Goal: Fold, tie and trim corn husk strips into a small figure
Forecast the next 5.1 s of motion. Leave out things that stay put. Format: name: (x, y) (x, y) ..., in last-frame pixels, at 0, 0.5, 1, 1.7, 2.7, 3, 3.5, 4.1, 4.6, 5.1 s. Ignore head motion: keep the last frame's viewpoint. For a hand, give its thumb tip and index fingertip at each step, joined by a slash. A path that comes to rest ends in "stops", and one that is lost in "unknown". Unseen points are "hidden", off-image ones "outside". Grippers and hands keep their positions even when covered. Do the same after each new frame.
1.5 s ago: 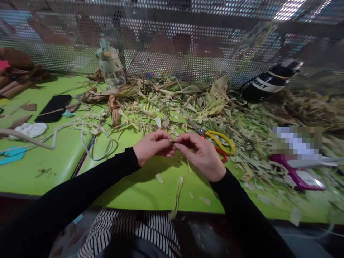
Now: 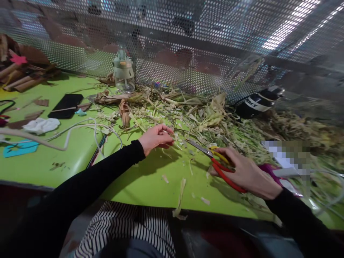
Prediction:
scissors with red and yellow handles: (216, 159) (211, 161) (210, 162) (217, 158) (223, 157) stops
small thin corn husk strip: (173, 135) (171, 138) (172, 139) (175, 141) (182, 147) (181, 146) (176, 149) (177, 150) (178, 149) (181, 149)
left hand: (173, 139)/(171, 133) (175, 145)/(172, 122) (175, 148)/(173, 125) (178, 147)/(179, 137) (182, 150)/(182, 147) (181, 147)/(180, 146) (177, 151)/(174, 152) (177, 152)/(174, 150) (178, 151)/(177, 149) (181, 150)/(179, 150)
right hand: (208, 167)/(212, 153) (203, 171)/(205, 155) (202, 171)/(203, 159) (215, 161)/(218, 158) (184, 146)/(183, 148) (183, 147)/(182, 148) (179, 155)/(175, 146) (179, 154)/(176, 148) (179, 150)/(181, 148) (181, 152)/(182, 149)

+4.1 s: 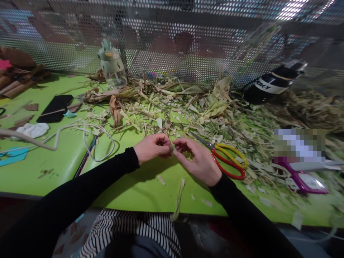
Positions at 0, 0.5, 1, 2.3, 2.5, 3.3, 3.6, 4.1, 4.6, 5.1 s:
small thin corn husk strip: (173, 147) (174, 146) (177, 146) (179, 144) (179, 145) (179, 145) (178, 141) (173, 145) (164, 144) (156, 130)
left hand: (173, 149)/(169, 147) (174, 148)/(174, 146) (177, 147)/(175, 147) (179, 147)/(177, 143) (179, 149)/(179, 143) (179, 144)/(180, 141) (179, 142)/(174, 141) (175, 149)/(172, 144) (166, 142)/(159, 140) (159, 134)/(155, 125)
right hand: (174, 151)/(172, 145) (175, 147)/(177, 145) (176, 150)/(178, 146) (179, 148)/(182, 144) (180, 149)/(186, 145) (179, 147)/(178, 145) (177, 146)/(177, 143) (173, 146)/(174, 146) (230, 162)/(233, 161) (223, 161)/(221, 153)

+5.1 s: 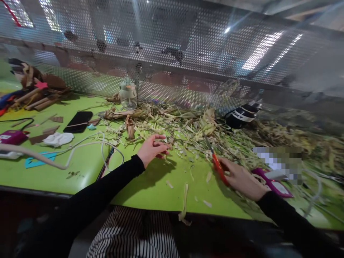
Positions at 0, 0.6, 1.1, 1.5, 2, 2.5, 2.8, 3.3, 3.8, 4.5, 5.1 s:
scissors with red and yellow handles: (216, 161) (188, 163) (188, 164) (191, 166) (212, 162) stops
small thin corn husk strip: (166, 143) (163, 142) (163, 142) (166, 142) (178, 158) (173, 175) (171, 175) (176, 176) (196, 174) (197, 174) (183, 151)
folded corn husk figure: hidden hidden hidden hidden hidden hidden hidden hidden hidden (141, 136) (174, 147)
left hand: (168, 146)/(165, 139) (165, 144)/(161, 136) (168, 145)/(163, 137) (170, 145)/(164, 137) (182, 158)/(177, 157) (176, 171)/(172, 173) (175, 173)/(170, 174) (176, 177)/(174, 175) (160, 161)/(161, 160) (141, 138)/(140, 136) (176, 151)/(173, 147)
right hand: (215, 170)/(213, 164) (183, 176)/(187, 157) (185, 171)/(186, 160) (190, 167)/(190, 160) (186, 163)/(183, 155) (177, 179)/(174, 175) (175, 179)/(173, 177) (177, 178)/(177, 177) (197, 175)/(198, 176) (197, 176)/(198, 176) (186, 155)/(186, 154)

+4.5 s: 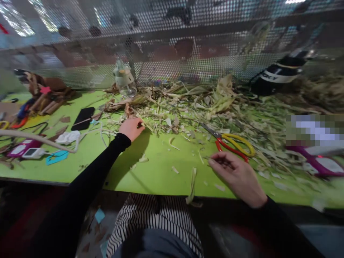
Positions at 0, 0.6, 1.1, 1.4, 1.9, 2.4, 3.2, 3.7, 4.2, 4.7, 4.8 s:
small thin corn husk strip: (207, 158) (185, 135) (180, 137) (176, 135) (177, 136) (176, 139) (177, 143) (177, 143) hidden hidden hidden
folded corn husk figure: (143, 125) (175, 132) (174, 136) (172, 133) (169, 133) (172, 139) (174, 145) (170, 144) (170, 154) (165, 155) (165, 154)
left hand: (143, 127)/(142, 125) (177, 135)/(175, 132) (181, 139)/(179, 136) (179, 139)/(176, 132) (178, 138)/(176, 137) (181, 142)/(175, 143) (176, 143)/(174, 144) (178, 145)/(169, 144) (175, 154)/(170, 152) (171, 152)/(170, 157) (171, 150)/(172, 151)
right hand: (207, 161)/(209, 160) (189, 139)/(189, 138) (183, 137)/(183, 136) (180, 135)/(179, 135) (181, 137)/(177, 140) (178, 139)/(176, 134) (178, 141)/(177, 142) (179, 143)/(177, 142) (177, 155)/(173, 152) (176, 153)/(168, 150) (175, 152)/(169, 150)

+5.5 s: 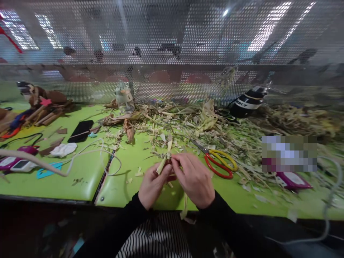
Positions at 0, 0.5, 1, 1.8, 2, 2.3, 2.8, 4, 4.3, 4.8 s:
folded corn husk figure: (164, 161) (165, 161) (163, 159) (167, 148) (167, 148) (170, 150) (168, 151) (156, 139) (161, 132) (176, 129)
long pale corn husk strip: hidden hidden hidden hidden hidden hidden hidden (208, 126) (193, 103) (184, 116)
left hand: (173, 164)/(177, 161) (168, 164)/(174, 166) (163, 163)/(170, 164) (170, 150)/(169, 159) (173, 151)/(170, 162) (173, 155)/(170, 165) (171, 153)/(170, 163) (157, 142)/(155, 149) (161, 122)/(161, 128) (180, 119)/(179, 123)
right hand: (174, 160)/(171, 161) (171, 168)/(167, 165) (167, 176)/(160, 166) (172, 151)/(172, 154) (176, 143)/(172, 147) (179, 143)/(178, 150) (173, 157)/(172, 154) (208, 127)/(212, 130) (198, 100)/(198, 103) (186, 116)/(189, 117)

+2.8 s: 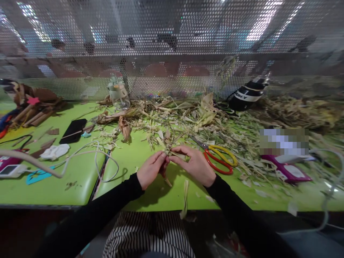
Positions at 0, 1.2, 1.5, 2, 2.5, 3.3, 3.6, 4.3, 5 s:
folded corn husk figure: (166, 149) (152, 137) (157, 130) (173, 126) (158, 120) (133, 124) (167, 127) (161, 133) (160, 133)
long pale corn husk strip: hidden (206, 120) (190, 96) (181, 111) (212, 120) (314, 87) (239, 102) (200, 127) (187, 139)
left hand: (168, 152)/(168, 162) (153, 140)/(152, 147) (157, 119)/(157, 125) (177, 114)/(176, 120) (153, 113)/(154, 115) (131, 115)/(134, 115) (164, 112)/(164, 117) (161, 128)/(161, 133) (160, 128)/(160, 133)
right hand: (171, 156)/(170, 152) (207, 122)/(211, 124) (196, 93)/(196, 97) (183, 111)/(187, 112) (218, 121)/(223, 125) (339, 58)/outside (241, 77)/(241, 84) (202, 128)/(204, 130) (189, 144)/(187, 141)

